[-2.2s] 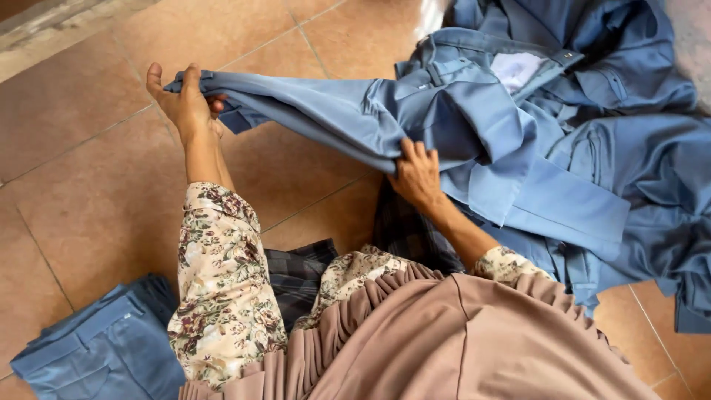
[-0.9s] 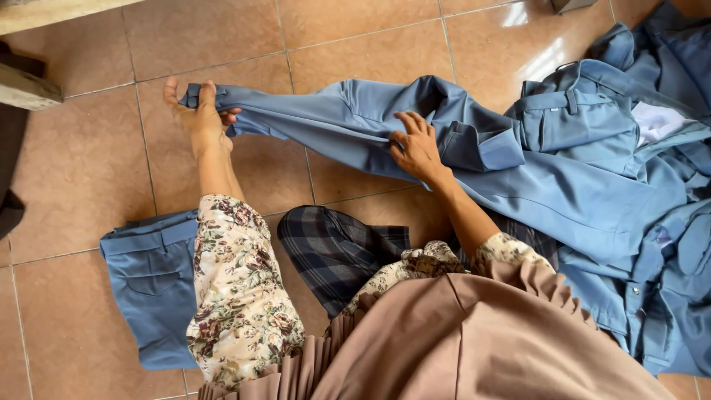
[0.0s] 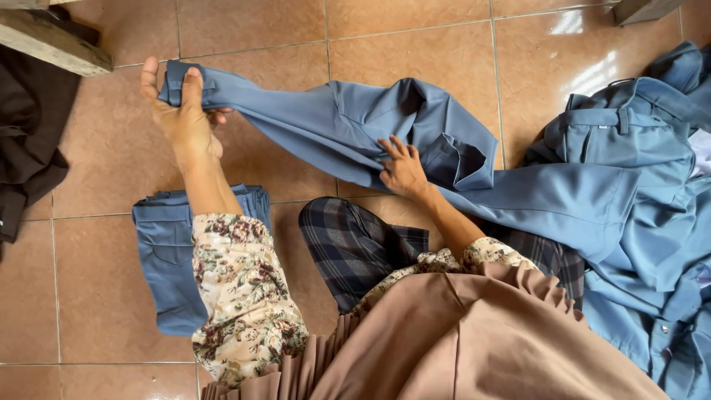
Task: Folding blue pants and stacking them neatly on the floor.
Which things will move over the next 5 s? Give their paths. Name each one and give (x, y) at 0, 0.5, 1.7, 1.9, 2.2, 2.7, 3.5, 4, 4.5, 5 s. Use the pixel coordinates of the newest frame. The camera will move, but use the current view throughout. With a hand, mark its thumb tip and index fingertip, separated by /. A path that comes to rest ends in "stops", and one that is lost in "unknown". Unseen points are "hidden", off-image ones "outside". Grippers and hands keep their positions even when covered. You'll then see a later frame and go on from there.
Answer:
blue pants: (394, 139) (372, 119) (364, 148) (342, 149) (317, 160) (314, 156) (303, 161) (327, 163) (322, 167) (321, 170)
left hand: (191, 71)/(151, 60) (170, 70)/(133, 62) (326, 154)/(332, 165) (269, 162)/(287, 165) (229, 188)/(244, 190) (249, 196)/(260, 200) (232, 203)/(247, 209) (236, 201)/(248, 210) (239, 200)/(250, 207) (233, 199)/(255, 202)
right hand: (384, 173)/(382, 164) (445, 92)/(442, 93) (350, 182)/(345, 177) (399, 201)/(390, 192) (436, 200)/(429, 184) (425, 137)/(412, 116) (401, 127)/(403, 125) (480, 120)/(472, 122) (455, 174)/(484, 138) (461, 195)/(491, 168)

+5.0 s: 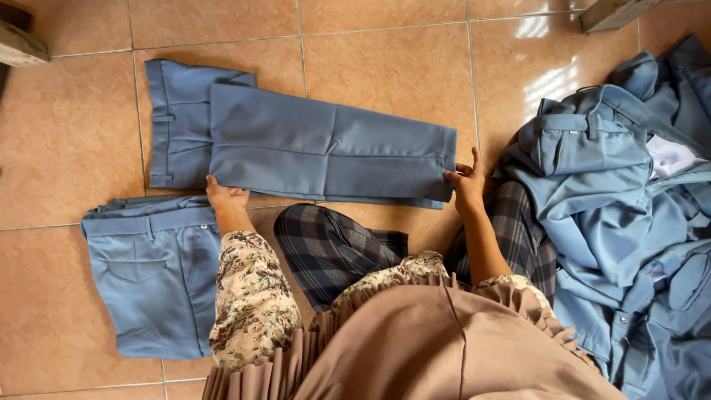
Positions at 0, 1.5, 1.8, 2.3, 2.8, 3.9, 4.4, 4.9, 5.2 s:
blue pants: (302, 142) (339, 134) (349, 148) (342, 158) (317, 152) (388, 140) (381, 144) (380, 156) (331, 168)
left hand: (200, 171)/(225, 176) (384, 193)/(383, 182) (397, 199)/(396, 197) (423, 232)/(429, 223) (370, 195)/(370, 190) (319, 157)/(334, 168) (336, 188)/(312, 177) (345, 189)/(340, 189) (313, 188)/(306, 184)
right hand: (446, 174)/(477, 148) (512, 148)/(528, 132) (542, 153)/(560, 134) (484, 123)/(510, 92) (437, 181)/(452, 165) (355, 168)/(362, 134) (399, 215)/(409, 178) (407, 219)/(412, 178) (389, 216)/(378, 189)

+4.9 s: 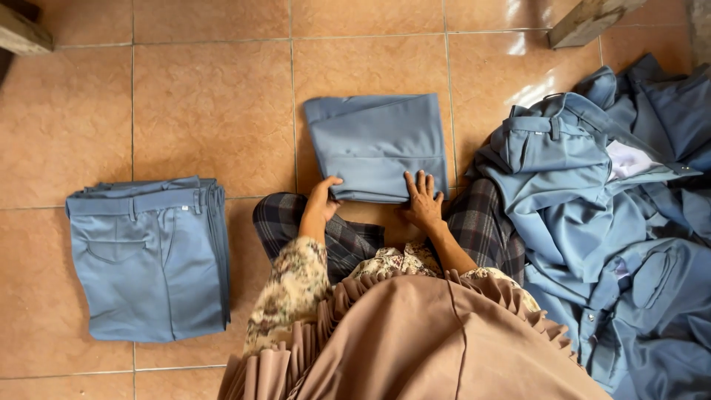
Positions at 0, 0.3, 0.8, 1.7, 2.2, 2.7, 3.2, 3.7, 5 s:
blue pants: (378, 148) (330, 156) (393, 126) (385, 166) (213, 176) (164, 255) (134, 285) (122, 271) hidden
left hand: (343, 178)/(337, 180) (312, 173)/(305, 170) (399, 148)/(384, 142) (374, 187)/(348, 174) (172, 231)/(148, 218) (196, 314)/(175, 327) (139, 347)/(107, 369) (163, 249)/(115, 249) (517, 234)/(530, 213)
right hand: (401, 211)/(407, 171) (383, 208)/(374, 182) (402, 193)/(410, 186) (449, 157)/(446, 161) (273, 91)/(271, 76) (200, 200)/(204, 176) (177, 214)/(155, 193) (185, 223)/(156, 203) (597, 266)/(604, 259)

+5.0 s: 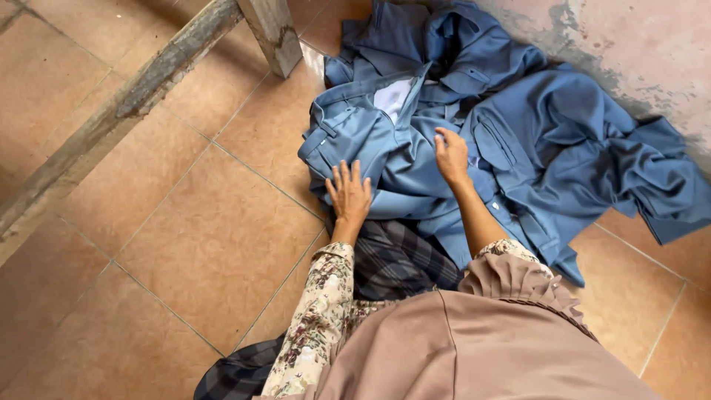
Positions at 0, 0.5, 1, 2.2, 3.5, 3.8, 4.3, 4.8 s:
blue pants: (383, 150) (389, 157) (384, 150) (306, 179) (220, 285) (230, 291) (139, 309) (193, 314)
left hand: (369, 181)/(357, 161) (323, 139)/(317, 126) (315, 136)/(313, 134) (159, 247)/(137, 249) (215, 291)/(249, 292) (207, 314)/(217, 323) (42, 397)/(50, 390) (181, 399)/outside
right hand: (437, 136)/(434, 128) (434, 89)/(438, 89) (403, 77)/(416, 73) (296, 235)/(285, 236) (247, 283)/(248, 280) (275, 258)/(278, 257) (226, 198)/(199, 204) (319, 229)/(305, 230)

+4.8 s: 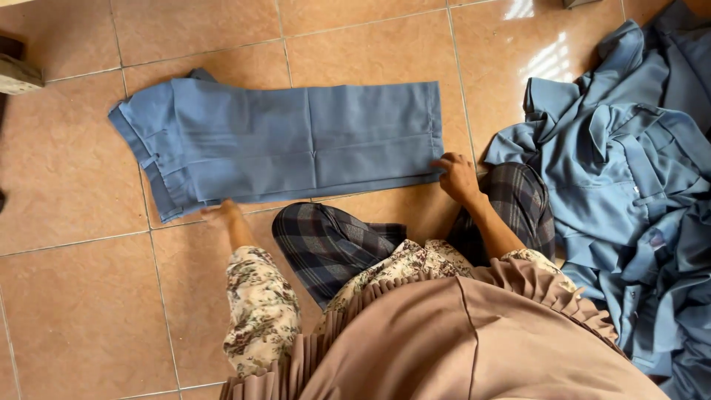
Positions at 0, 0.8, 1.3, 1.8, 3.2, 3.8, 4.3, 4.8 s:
blue pants: (283, 142) (278, 136) (272, 147) (274, 144) (305, 145) (307, 145) (364, 136) (356, 142)
left hand: (220, 192)/(195, 209) (301, 168)/(298, 166) (307, 196)/(308, 189) (303, 191)/(296, 167) (340, 184)/(336, 170) (326, 189)/(328, 175) (353, 162)/(355, 159) (303, 187)/(300, 183)
right hand: (444, 176)/(432, 165) (432, 135)/(435, 124) (420, 153)/(433, 144) (411, 147)/(420, 136) (444, 160)/(453, 144) (440, 155)/(443, 149) (387, 137)/(394, 106) (394, 191)/(396, 164)

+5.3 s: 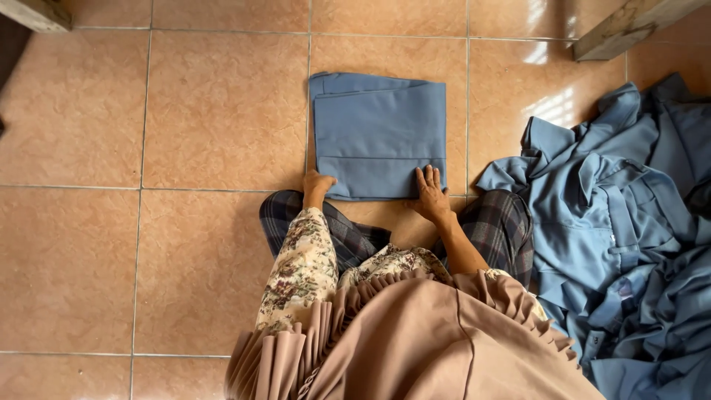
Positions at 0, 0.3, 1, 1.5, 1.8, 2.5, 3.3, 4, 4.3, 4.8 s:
blue pants: (378, 137) (385, 144) (397, 132) (400, 131) (404, 137) (405, 138) (335, 143) (210, 247) (209, 247) (181, 240)
left hand: (337, 184)/(317, 176) (352, 175)/(345, 176) (405, 151)/(392, 141) (359, 186)/(341, 182) (365, 190)/(345, 184) (369, 193)/(349, 192) (303, 171)/(292, 165) (235, 304)/(220, 311) (239, 306)/(224, 314) (185, 254)/(147, 252)
right hand: (401, 205)/(419, 168) (409, 207)/(420, 169) (404, 193)/(400, 197) (440, 174)/(461, 166) (456, 151)/(468, 156) (470, 150)/(474, 159) (391, 104)/(398, 107) (262, 208)/(277, 185) (260, 210)/(275, 189) (229, 212)/(210, 190)

